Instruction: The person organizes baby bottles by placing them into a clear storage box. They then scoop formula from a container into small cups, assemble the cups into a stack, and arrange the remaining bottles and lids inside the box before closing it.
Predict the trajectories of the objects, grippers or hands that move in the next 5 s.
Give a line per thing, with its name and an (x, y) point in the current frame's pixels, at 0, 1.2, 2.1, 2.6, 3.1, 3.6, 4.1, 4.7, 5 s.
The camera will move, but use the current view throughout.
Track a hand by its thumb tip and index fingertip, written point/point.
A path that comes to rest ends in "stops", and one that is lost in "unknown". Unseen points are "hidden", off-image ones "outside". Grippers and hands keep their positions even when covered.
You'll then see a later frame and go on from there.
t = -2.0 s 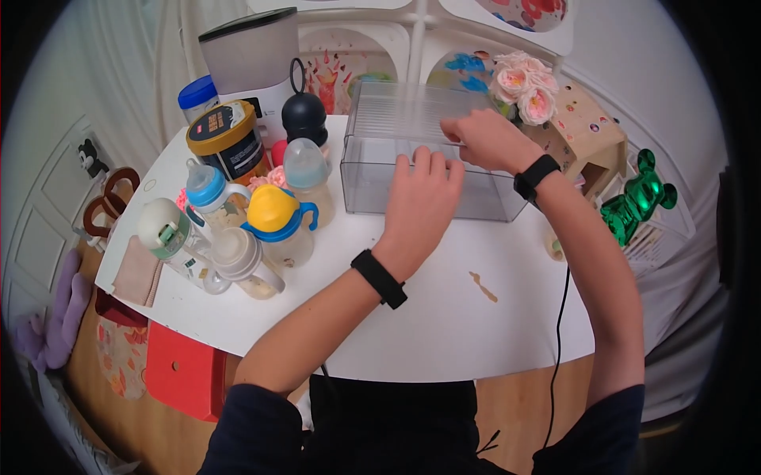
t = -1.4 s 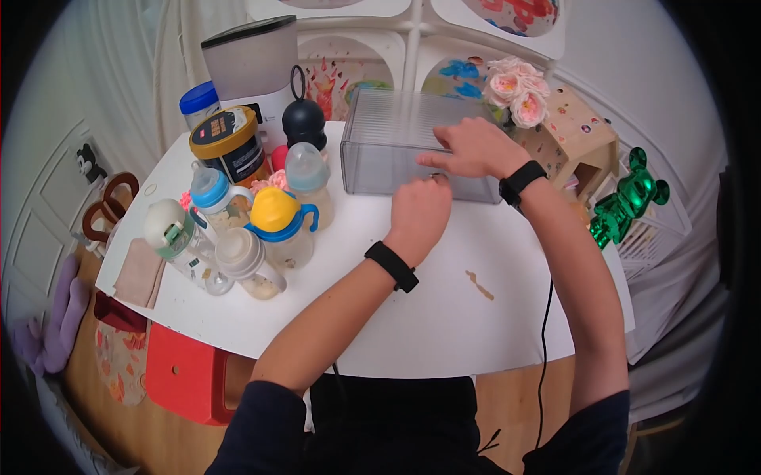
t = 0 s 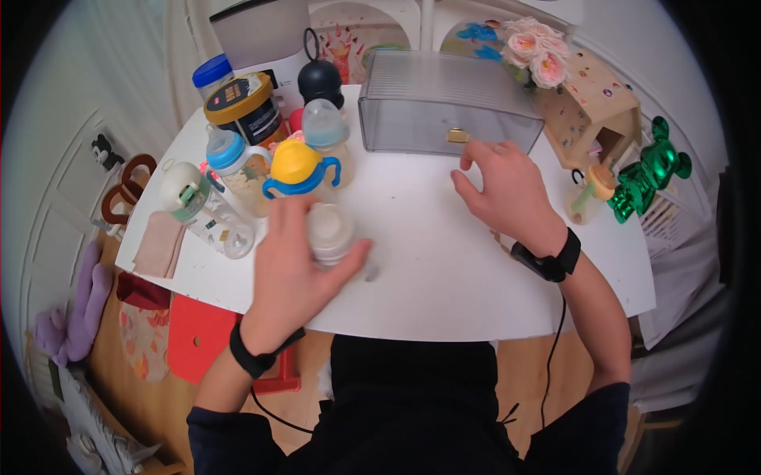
baby bottle with white handles: (339, 254) (441, 177) (455, 138) (458, 142) (462, 163) (447, 199) (434, 185) (431, 178) (431, 178)
white lid with weighted straw: (329, 228) (444, 142) (484, 99) (484, 99) (537, 56) (432, 4) (400, 25) (389, 62) (407, 68)
left hand: (360, 245)/(319, 204) (455, 182)/(421, 150) (475, 164)/(412, 115) (473, 167)/(425, 114) (467, 194)/(438, 137) (447, 231)/(429, 173) (437, 228)/(418, 158) (444, 225)/(412, 156) (445, 226)/(413, 158)
right hand: (462, 178)/(475, 169) (430, 153)/(462, 144) (462, 92)/(465, 91) (460, 106)/(465, 98) (521, 60)/(511, 43) (410, 29)/outside (389, 47)/(411, 11) (388, 84)/(410, 58) (386, 59)/(425, 68)

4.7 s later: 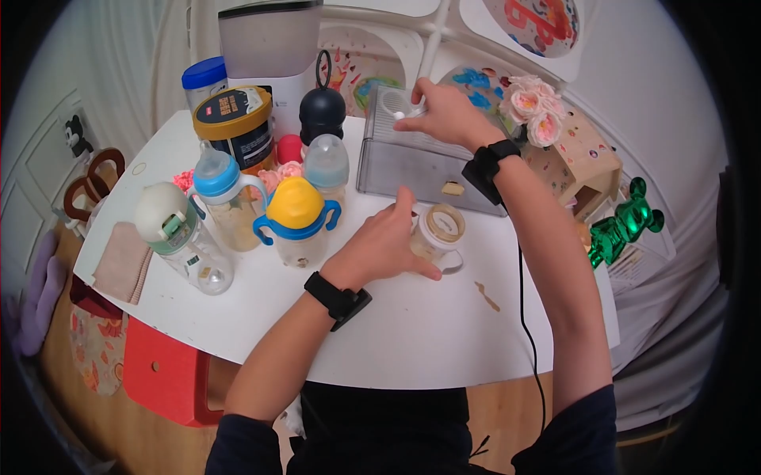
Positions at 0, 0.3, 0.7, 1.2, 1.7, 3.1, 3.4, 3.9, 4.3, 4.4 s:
baby bottle with white handles: (436, 235) (437, 235) (433, 235) (434, 233) (448, 226) (475, 224) stops
white lid with weighted straw: (402, 104) (419, 114) (409, 116) (424, 127) (432, 133) stops
clear amber-tinted bottle body: hidden hidden hidden hidden hidden (531, 274) (492, 288) (492, 264) (474, 270) (470, 269)
yellow-orange lid with green handles: hidden hidden hidden hidden hidden (557, 249) (539, 260) (545, 213) (535, 217) (534, 220)
left hand: (438, 278)/(410, 206) (439, 279)/(411, 207) (433, 276)/(408, 211) (432, 272)/(401, 212) (436, 251)/(399, 226) (479, 288)/(474, 265) (498, 320)/(492, 252) (512, 299)/(486, 213) (487, 277)/(497, 234) (481, 269)/(493, 236)
right hand: (396, 127)/(420, 102) (399, 101)/(432, 115) (387, 112)/(424, 105) (418, 129)/(448, 104) (510, 175)/(523, 166) (539, 264)/(563, 234) (507, 278)/(555, 237) (514, 223)/(557, 199) (506, 221)/(541, 207) (504, 225)/(540, 212)

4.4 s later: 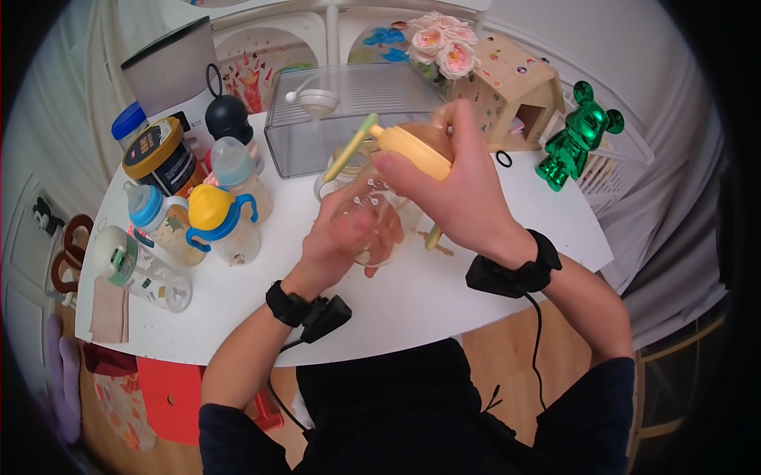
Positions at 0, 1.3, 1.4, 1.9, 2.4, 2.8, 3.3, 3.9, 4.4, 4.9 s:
clear amber-tinted bottle body: (376, 220) (402, 182) (404, 178) (396, 221) (392, 253) (380, 232) (380, 257) (389, 228) (392, 222) (388, 208)
yellow-orange lid with green handles: (417, 147) (432, 97) (438, 93) (444, 127) (430, 147) (416, 148) (409, 154) (422, 129) (422, 131) (416, 121)
left hand: (361, 216)/(398, 180) (390, 188)/(379, 150) (430, 214)/(373, 143) (348, 210)/(404, 186) (400, 289)/(409, 190) (405, 262)/(368, 159) (413, 286)/(370, 175) (402, 240)/(397, 167) (391, 217)/(403, 178) (394, 206)/(369, 163)
right hand: (374, 163)/(433, 138) (392, 107)/(414, 86) (394, 100)/(422, 82) (422, 147)/(410, 92) (404, 198)/(393, 126) (385, 186)/(401, 132) (381, 191)/(388, 147) (390, 150)/(403, 133) (392, 146)/(413, 130) (379, 140)/(420, 135)

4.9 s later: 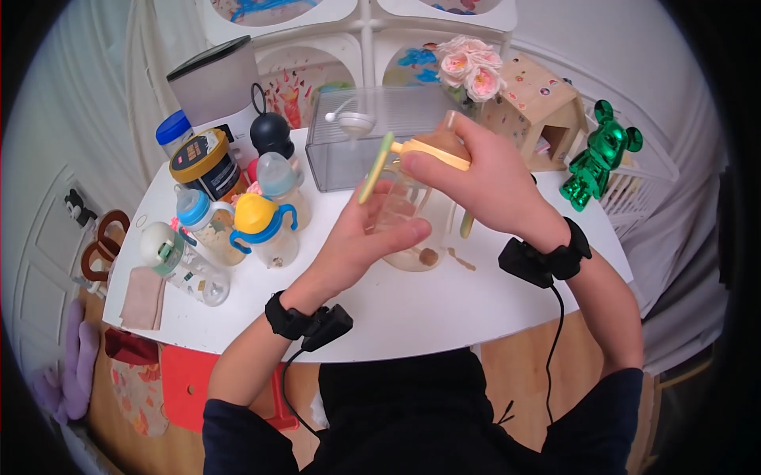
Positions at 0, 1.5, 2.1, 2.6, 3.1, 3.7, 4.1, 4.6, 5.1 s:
clear amber-tinted bottle body: (413, 222) (372, 246) (344, 235) stops
yellow-orange lid with green handles: (438, 147) (473, 53) (406, 26) (384, 74) (392, 104) stops
frosted sippy cup body: (276, 248) (276, 248) (276, 248) (276, 248) (276, 248) (276, 248) (277, 257) (280, 268) (374, 327)
yellow and blue handled lid: (257, 217) (257, 217) (257, 217) (257, 217) (257, 217) (257, 217) (257, 217) (261, 237) (344, 310)
left hand: (417, 220)/(399, 182) (379, 263)/(371, 210) (351, 258)/(328, 220) (351, 253)/(326, 216) (355, 254)/(328, 218) (355, 250)/(326, 216) (325, 252)/(298, 194) (271, 260)/(254, 217) (345, 356)/(375, 279)
right hand: (405, 164)/(443, 159) (473, 43)/(471, 56) (391, 45)/(414, 14) (370, 95)/(391, 60) (381, 123)/(399, 88) (384, 125)/(395, 89) (417, 107)/(405, 76) (384, 246)/(377, 232) (396, 340)/(381, 271)

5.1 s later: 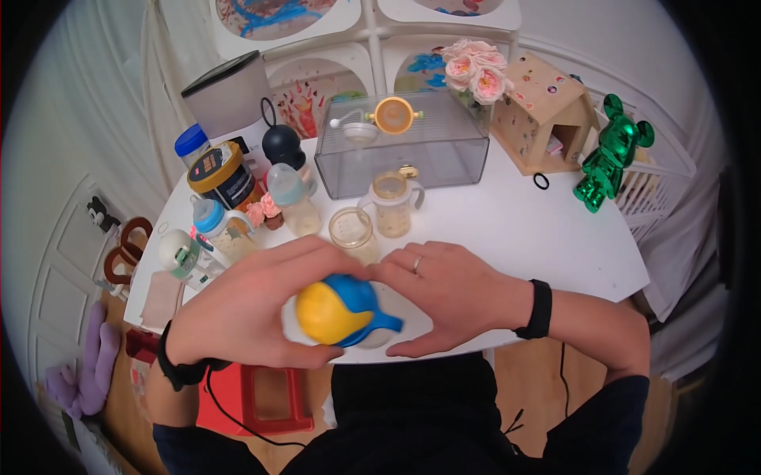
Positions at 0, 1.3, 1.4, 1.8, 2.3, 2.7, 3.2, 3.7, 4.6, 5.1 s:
frosted sippy cup body: (371, 329) (455, 218) (456, 219) (454, 232) (452, 225) (468, 230) (470, 241) (470, 241) (474, 242) (443, 255)
yellow and blue handled lid: (338, 311) (414, 207) (411, 206) (408, 199) (400, 175) (446, 69) (460, 76) (455, 75) (449, 109) (447, 106)
left hand: (334, 354)/(362, 283) (443, 241)/(428, 170) (432, 240)/(414, 179) (428, 231)/(410, 177) (424, 204)/(397, 164) (469, 95)/(431, 52) (469, 97)/(451, 66) (467, 88)/(458, 57) (425, 119)/(461, 100) (334, 133)/(353, 90)
right hand: (391, 342)/(377, 276) (426, 252)/(459, 166) (428, 253)/(459, 170) (447, 266)/(459, 175) (454, 264)/(467, 179) (476, 266)/(478, 210) (478, 274)/(487, 224) (477, 273)/(486, 220) (471, 277)/(484, 210) (448, 283)/(459, 224)

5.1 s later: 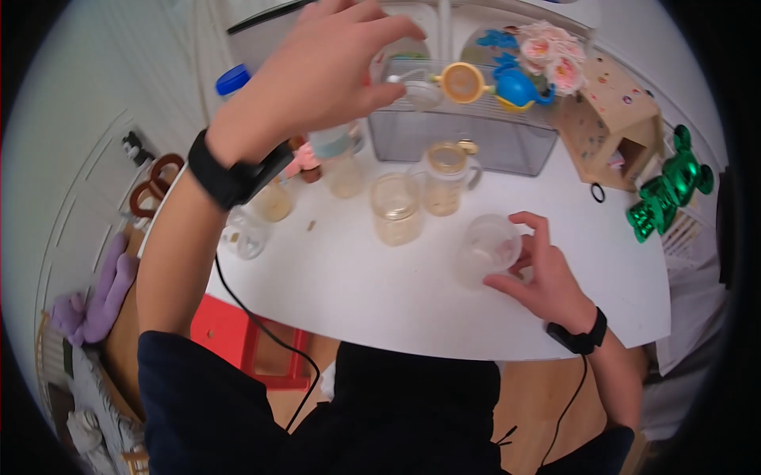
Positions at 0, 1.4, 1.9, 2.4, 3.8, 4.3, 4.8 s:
tall clear printed bottle body: (245, 236) (575, 285) (606, 231) (586, 224) (586, 221) (571, 233) (557, 220)
white and mint domed lid: hidden (567, 196) (582, 167) (546, 177) (376, 84) (386, 81) (383, 79)
left hand: (391, 84)/(421, 39) (582, 230)/(578, 165) (589, 202)/(583, 133) (565, 192)/(522, 161) (404, 74)/(374, 80) (404, 74)/(375, 65) (324, 146)/(317, 115)
right hand: (486, 283)/(512, 219) (509, 306)/(545, 222) (554, 242)/(588, 194) (543, 247)/(576, 190) (549, 263)/(584, 211) (541, 273)/(574, 224) (535, 246)/(555, 204)

